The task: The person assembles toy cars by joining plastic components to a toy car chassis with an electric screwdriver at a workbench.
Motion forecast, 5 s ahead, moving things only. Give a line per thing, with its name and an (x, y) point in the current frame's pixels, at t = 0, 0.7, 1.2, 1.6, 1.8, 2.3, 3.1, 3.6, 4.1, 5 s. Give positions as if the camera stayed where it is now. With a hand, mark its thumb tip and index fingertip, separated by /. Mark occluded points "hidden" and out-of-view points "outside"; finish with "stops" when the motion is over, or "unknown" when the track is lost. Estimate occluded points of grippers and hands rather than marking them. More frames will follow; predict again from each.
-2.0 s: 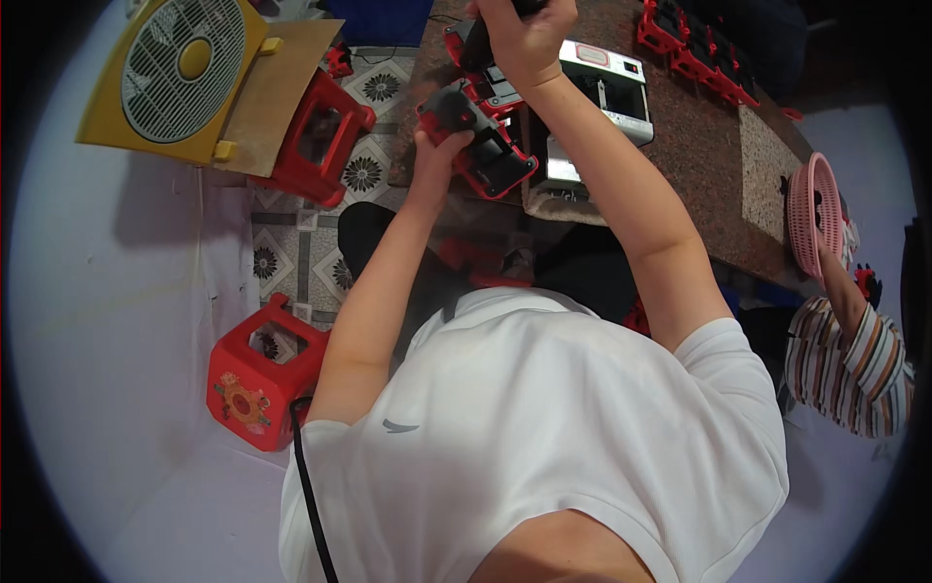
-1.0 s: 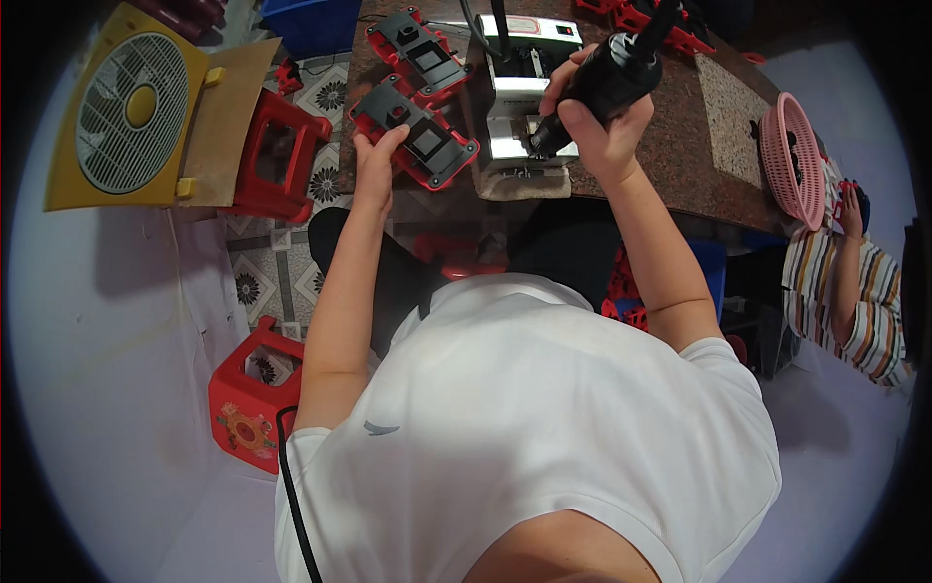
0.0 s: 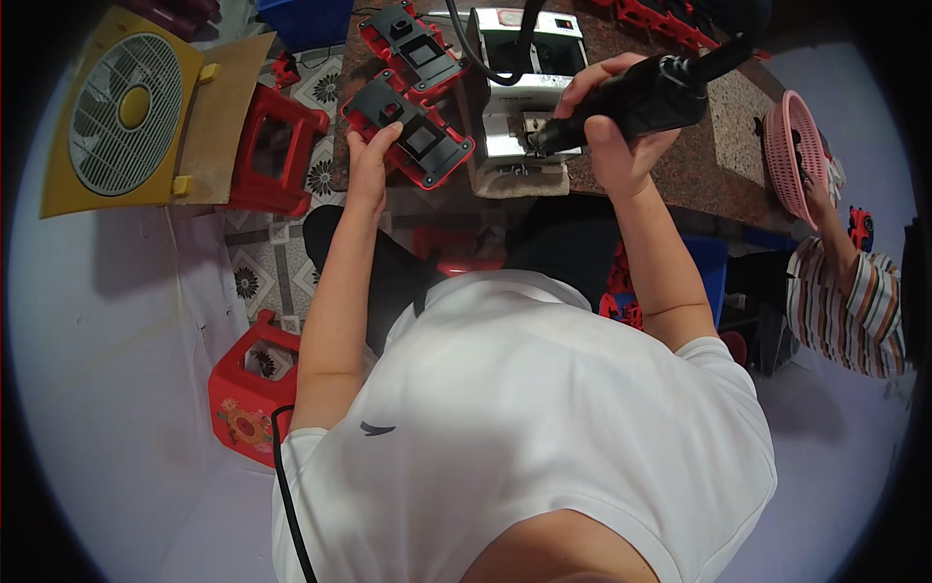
black electric screwdriver: (626, 105) (552, 68) (318, 28) (291, 31) (304, 24) (609, 96) (640, 110) (650, 115) (721, 27) (713, 72)
red and black toy car chassis: (408, 130) (406, 128) (418, 133) (420, 135) (419, 129) (411, 154) (756, 200) hidden hidden hidden
red and black toy car chassis: (411, 48) (411, 48) (411, 48) (411, 48) (411, 47) (411, 44) (859, 154) hidden hidden hidden
red and black toy car chassis: outside outside outside outside outside outside outside outside outside (601, 16)
red and black toy car chassis: outside outside outside outside outside outside outside outside outside (633, 43)
red and black toy car chassis: (673, 12) (673, 12) (673, 12) (673, 12) (673, 12) (673, 12) (673, 12) (673, 12) (674, 11) (667, 55)
red and black toy car chassis: (699, 25) (699, 25) (699, 25) (699, 25) (699, 25) (699, 25) (699, 25) (699, 25) (699, 24) (694, 69)
left hand: (394, 125)/(377, 114) (393, 123)/(376, 113) (407, 125)/(382, 111) (408, 123)/(383, 109) (409, 123)/(384, 112) (400, 149)/(407, 81) (736, 210)/(784, 136) (733, 277)/(735, 263) (610, 15)/outside (601, 57)/(607, 29)
right hand: (570, 113)/(602, 58) outside (271, 4)/outside (241, 47)/(270, 4) (259, 25)/outside (608, 67)/(607, 50) (561, 167)/(565, 122) (635, 123)/(637, 113) (708, 29)/(724, 34) (704, 81)/(708, 77)

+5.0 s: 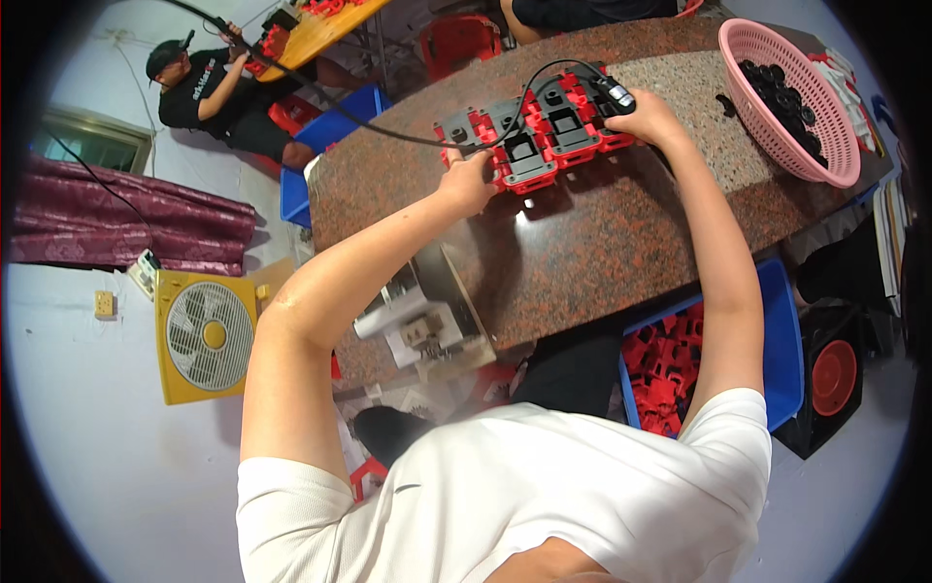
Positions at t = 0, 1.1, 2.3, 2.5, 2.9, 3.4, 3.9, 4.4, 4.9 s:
black electric screwdriver: (617, 99) (668, 174) (387, 357) (386, 350) (373, 356) (348, 355) (303, 389) stops
red and black toy car chassis: (467, 149) (479, 241) (316, 325) (338, 348) (359, 342) stops
red and black toy car chassis: (517, 146) (539, 236) (342, 289) stops
red and black toy car chassis: (561, 125) (594, 180) (572, 209) (567, 214) stops
red and black toy car chassis: (601, 111) (633, 157) (614, 185) stops
left hand: (494, 190)/(488, 151) (543, 278)/(537, 251) (357, 333)/(324, 310) (393, 362)/(358, 337) (339, 337)/(316, 330) (345, 335)/(338, 324) (353, 336)/(341, 325) stops
right hand: (611, 122)/(620, 106) (644, 189)/(664, 178) (357, 357)/(363, 322) (363, 352)/(358, 329) (356, 359)/(349, 328) (323, 354)/(335, 329) (269, 390)/(274, 339) (274, 383)/(276, 348) (281, 389)/(274, 354)

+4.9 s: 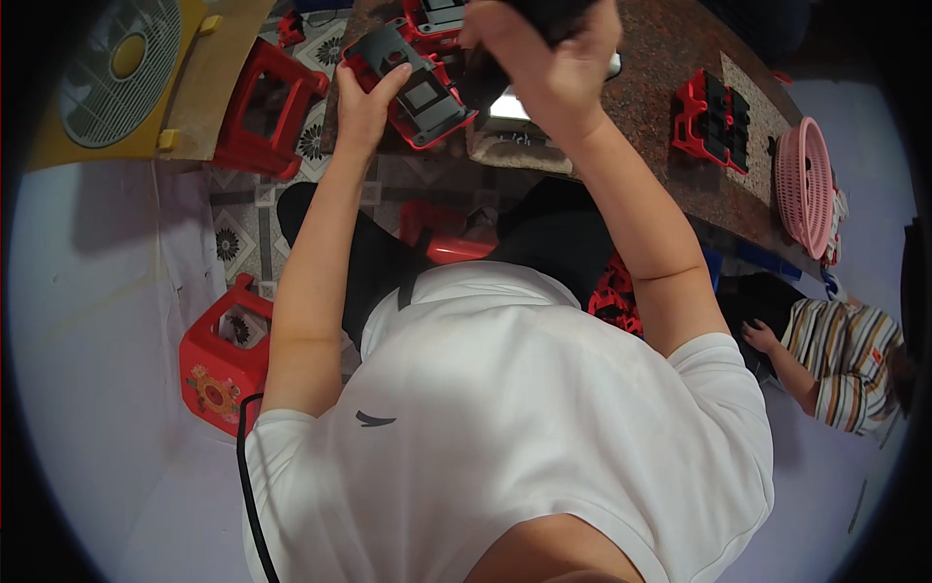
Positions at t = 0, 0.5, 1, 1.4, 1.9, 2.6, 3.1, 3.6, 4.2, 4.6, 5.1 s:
black electric screwdriver: (524, 29) (647, 74) (576, 51) (463, 28) (657, 54) outside outside outside (632, 60) outside outside
red and black toy car chassis: (408, 85) (414, 86) (413, 87) (403, 86) (420, 88) (422, 88) (427, 90) (422, 89) (419, 89) (423, 88) (427, 85)
left hand: (408, 68)/(374, 54) (404, 68)/(375, 57) (413, 72)/(380, 53) (411, 75)/(376, 56) (408, 71)/(387, 55) (414, 75)/(381, 53) (423, 79)/(390, 53) (416, 76)/(381, 54) (411, 76)/(384, 56) (414, 76)/(383, 52) (420, 75)/(383, 51)
right hand: (469, 11)/outside (590, 58)/(624, 52) (549, 13)/outside (362, 70)/outside (627, 45)/outside outside outside outside (580, 49)/(609, 12) outside outside

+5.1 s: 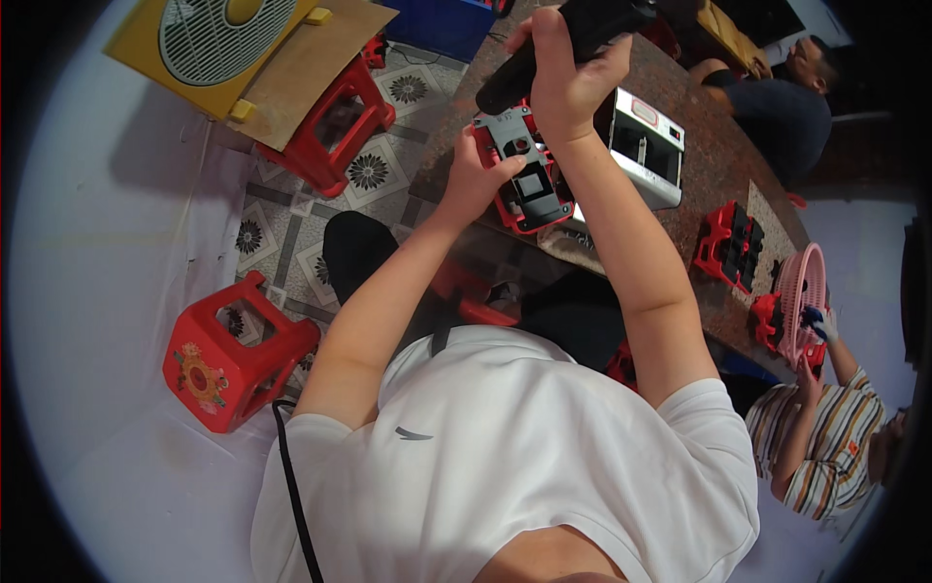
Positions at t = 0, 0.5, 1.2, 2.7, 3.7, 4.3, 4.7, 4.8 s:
black electric screwdriver: (561, 44) (728, 135) (711, 232) (539, 40) (728, 239) (711, 214) (701, 196) (695, 192)
red and black toy car chassis: (520, 168) (509, 171) (508, 170) (518, 171) (546, 196) (543, 97) stops
red and black toy car chassis: (548, 94) (548, 94) (548, 94) hidden (499, 146) (450, 127) (500, 169) (500, 169)
left hand: (519, 158)/(489, 122) (509, 159)/(486, 129) (509, 156)/(488, 129) (519, 160)/(489, 126) (471, 102)/(501, 94) (436, 105)/(435, 91) (500, 161)/(471, 137) (503, 161)/(475, 137)
right hand: outside/(557, 4) (696, 111)/(725, 108) (677, 223)/(717, 193) (506, 21)/(549, 2) (705, 236)/(726, 200) (675, 196)/(706, 184) (676, 168)/(686, 165) (667, 181)/(682, 153)

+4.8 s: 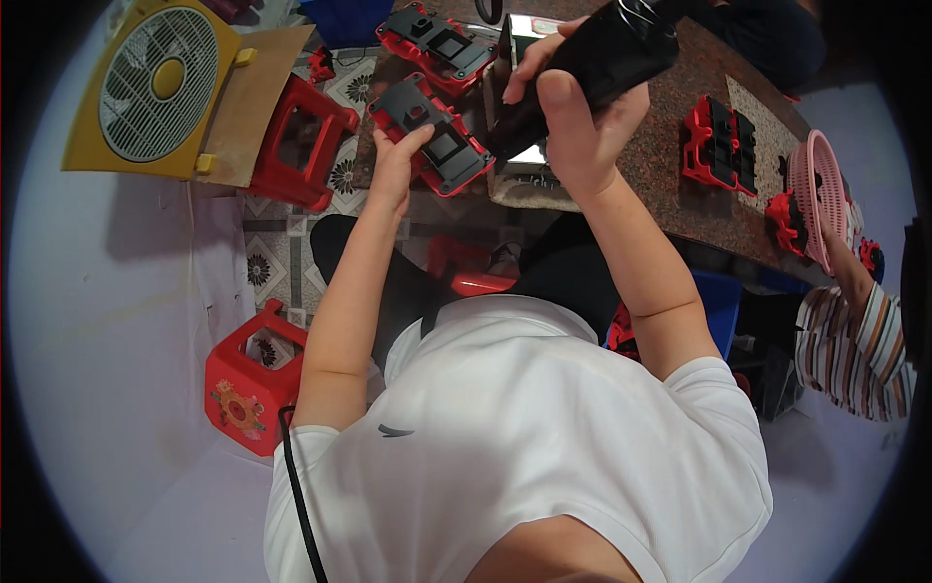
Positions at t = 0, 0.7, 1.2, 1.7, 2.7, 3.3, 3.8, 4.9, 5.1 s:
black electric screwdriver: (587, 73) (578, 72) (546, 54) (629, 110) (514, 99) (629, 90) (596, 83) (412, 22) (531, 35)
red and black toy car chassis: (433, 134) (433, 133) (437, 131) (437, 131) (433, 131) (443, 131) stops
left hand: (430, 125)/(403, 111) (434, 125)/(409, 113) (433, 123)/(408, 110) (434, 123)/(410, 111) (442, 119)/(414, 109) (442, 118)/(416, 106) (441, 119)/(416, 105) (451, 123)/(418, 107) (447, 124)/(420, 109)
right hand: (537, 72)/(556, 37) (533, 76)/(548, 24) (465, 78)/(498, 44) (588, 106)/(617, 74) (462, 125)/(484, 60) (626, 57)/(617, 22) (595, 28)/(593, 19) outside outside

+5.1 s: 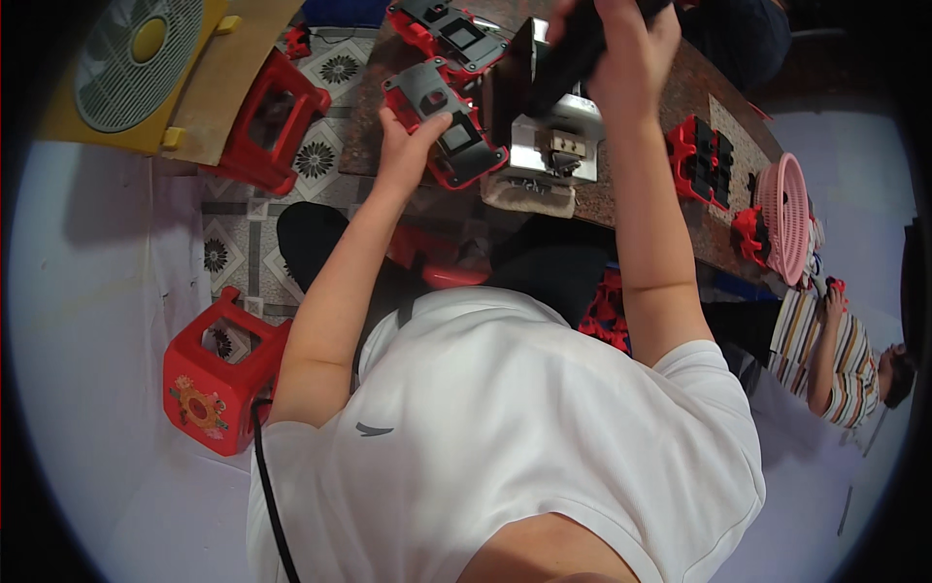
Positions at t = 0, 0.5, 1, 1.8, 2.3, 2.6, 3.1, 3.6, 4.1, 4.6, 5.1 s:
black electric screwdriver: (580, 47) (628, 102) (568, 55) (623, 102) outside outside outside outside (665, 174) (600, 136) hidden
red and black toy car chassis: (447, 34) (447, 34) (447, 34) (447, 34) (447, 34) (447, 34) (447, 34) (447, 34) (453, 28) (786, 40) hidden
red and black toy car chassis: (446, 124) (443, 122) (446, 124) (439, 122) (449, 124) (450, 123) (449, 126) (435, 136) (424, 121) (686, 168) hidden
left hand: (445, 115)/(416, 97) (442, 113)/(414, 99) (446, 114)/(418, 99) (437, 112)/(410, 95) (449, 114)/(418, 101) (448, 116)/(419, 101) (452, 118)/(420, 101) (427, 127)/(407, 99) (424, 119)/(448, 69) (669, 219)/(716, 72) (701, 248)/(725, 232)
right hand: outside (599, 89)/(612, 59) (545, 23)/(570, 10) (645, 29)/(634, 34) outside outside outside outside (668, 154)/(669, 135) (572, 160)/(592, 133) (569, 178)/(579, 156)

